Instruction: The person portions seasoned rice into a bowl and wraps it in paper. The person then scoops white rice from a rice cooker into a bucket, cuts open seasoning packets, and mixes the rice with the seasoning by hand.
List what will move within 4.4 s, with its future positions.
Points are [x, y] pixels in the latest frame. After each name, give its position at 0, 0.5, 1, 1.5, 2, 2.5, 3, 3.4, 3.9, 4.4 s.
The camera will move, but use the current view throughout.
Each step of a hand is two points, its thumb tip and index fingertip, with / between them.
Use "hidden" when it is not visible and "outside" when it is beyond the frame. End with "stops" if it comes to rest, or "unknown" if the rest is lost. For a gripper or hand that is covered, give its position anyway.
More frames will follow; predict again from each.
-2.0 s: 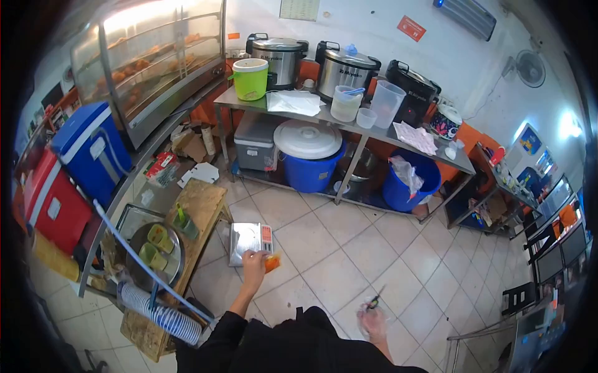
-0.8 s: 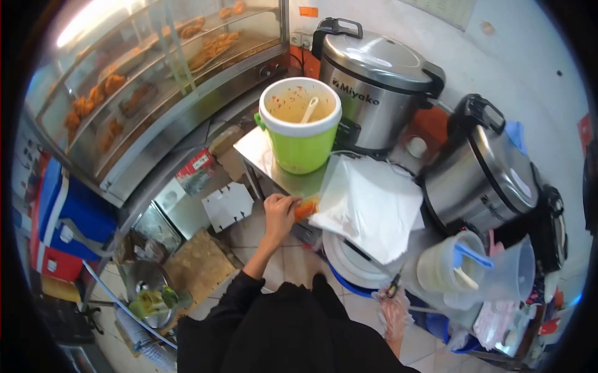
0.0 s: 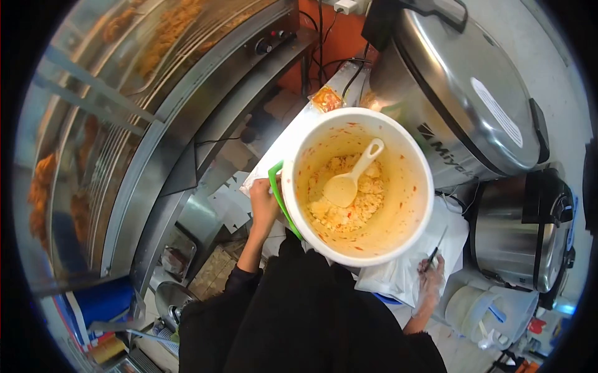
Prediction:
orange seasoning packet: [297, 214] [286, 154] [286, 157] stops
white plastic rice paddle: [351, 177] [351, 177] [351, 177] [346, 191] [365, 176] [342, 189] [357, 204] [352, 188] [356, 169] [345, 176]
left hand: [279, 185]/[278, 178] [286, 172]/[286, 162] [288, 171]/[288, 161] [309, 182]/[291, 132] [305, 183]/[293, 128] [303, 185]/[293, 130] unknown
right hand: [427, 262]/[436, 254] [420, 233]/[430, 226] [424, 229]/[430, 224] [367, 181]/[369, 168] [390, 183]/[390, 173] [371, 193]/[376, 185] [375, 205]/[385, 207] [376, 198]/[379, 194] [369, 181]/[378, 183] [361, 171]/[372, 173]

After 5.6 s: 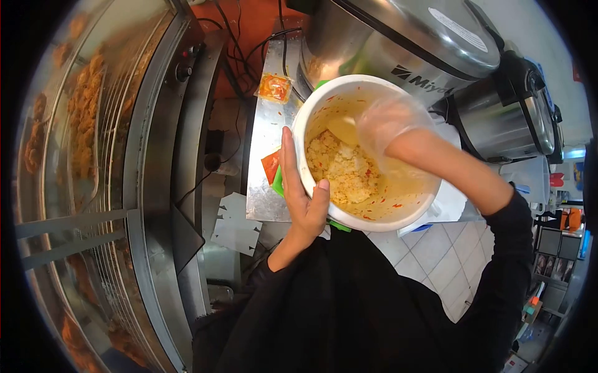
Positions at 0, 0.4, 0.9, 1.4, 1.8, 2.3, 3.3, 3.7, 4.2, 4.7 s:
white plastic rice paddle: [348, 129] [347, 140] [354, 152] [357, 139] [354, 131] [351, 139] [339, 171] [355, 178] [373, 185] [357, 153]
right hand: [370, 134]/[374, 130] [372, 149]/[376, 143] [375, 151]/[372, 147] [378, 147]/[379, 141] [375, 149]/[376, 143] [378, 160]/[379, 156] [362, 168]/[365, 163] [354, 136]/[359, 131] [385, 169]/[383, 166] [379, 155]/[378, 153]

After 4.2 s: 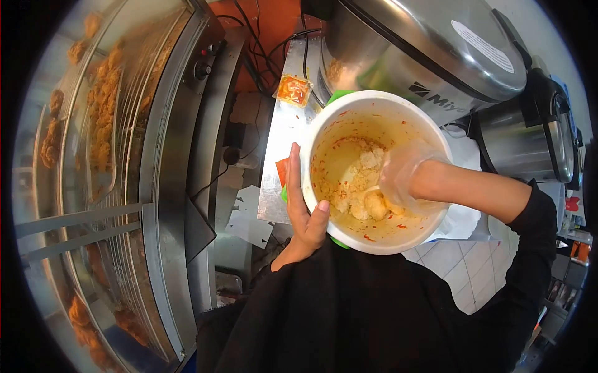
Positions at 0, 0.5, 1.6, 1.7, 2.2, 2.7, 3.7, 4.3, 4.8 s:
white plastic rice paddle: [383, 200] [371, 165] [365, 176] [371, 165] [387, 139] [354, 138] [368, 182] [363, 184] [361, 194]
right hand: [397, 185]/[396, 181] [392, 170]/[392, 167] [374, 166]/[383, 173] [386, 160]/[398, 165] [408, 158]/[412, 155] [385, 150]/[384, 142] [397, 170]/[391, 167] [389, 183]/[388, 181] [387, 195]/[392, 190]

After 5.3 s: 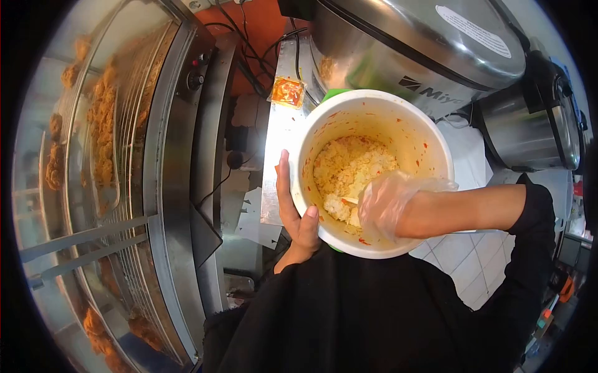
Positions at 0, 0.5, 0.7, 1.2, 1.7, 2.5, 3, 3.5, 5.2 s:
green and white rice bucket: [372, 173] [367, 175] [365, 175] [356, 177] [352, 176] [350, 179] hidden hidden hidden
white plastic rice paddle: [351, 201] [382, 170] [376, 175] [381, 170] [379, 175] [378, 159] [376, 149] [372, 158] [376, 161]
right hand: [391, 213]/[388, 209] [413, 167]/[412, 162] [409, 166]/[409, 162] [408, 167]/[407, 162] [411, 174]/[409, 173] [401, 162]/[400, 155] [397, 153]/[399, 146] [390, 161]/[392, 153] [393, 160]/[397, 153]

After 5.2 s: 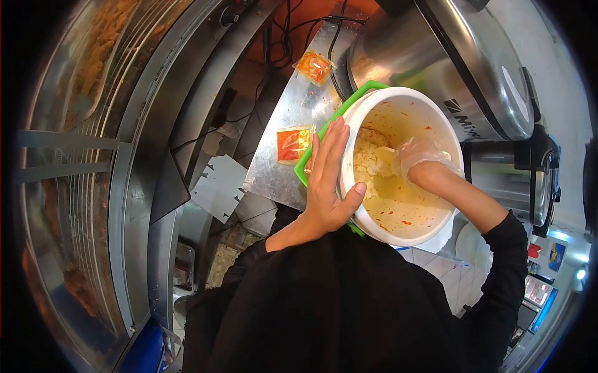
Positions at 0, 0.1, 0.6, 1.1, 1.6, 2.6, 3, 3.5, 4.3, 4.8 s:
green and white rice bucket: hidden hidden [401, 167] [401, 166] [401, 165] [409, 170] [410, 167] stops
white plastic rice paddle: [389, 159] [386, 168] [389, 170] [389, 165] [387, 164] [384, 160] [393, 158] [380, 149] [367, 153] [373, 155]
right hand: [406, 164]/[408, 159] [404, 169]/[406, 164] [420, 172]/[420, 170] [412, 167]/[413, 163] [401, 166]/[402, 161] [402, 170]/[404, 165] [404, 182]/[404, 176] [396, 164]/[397, 160] [384, 170]/[382, 164] [393, 172]/[391, 164]

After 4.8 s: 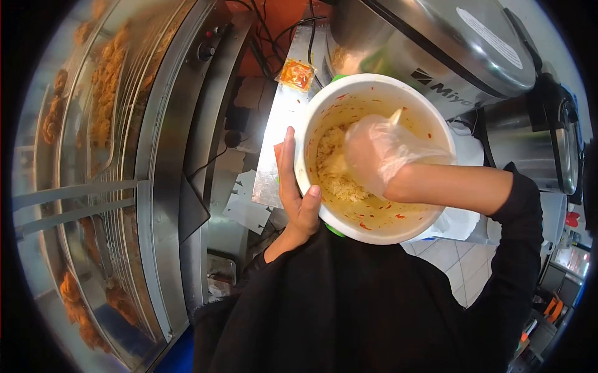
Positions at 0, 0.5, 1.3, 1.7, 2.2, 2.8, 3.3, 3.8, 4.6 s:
green and white rice bucket: [375, 159] [371, 159] [361, 160] [362, 160] [363, 160] [365, 159] [364, 158] [366, 159] [369, 161]
white plastic rice paddle: [353, 151] [380, 147] [365, 136] [378, 156] [386, 152] [361, 163] [356, 130] [340, 168] [349, 158]
right hand: [378, 164]/[374, 156] [386, 160]/[386, 152] [389, 152]/[392, 146] [380, 145]/[385, 141] [392, 165]/[394, 160] [378, 165]/[381, 160] [386, 152]/[381, 141] [351, 176]/[353, 167] [368, 172]/[368, 164]

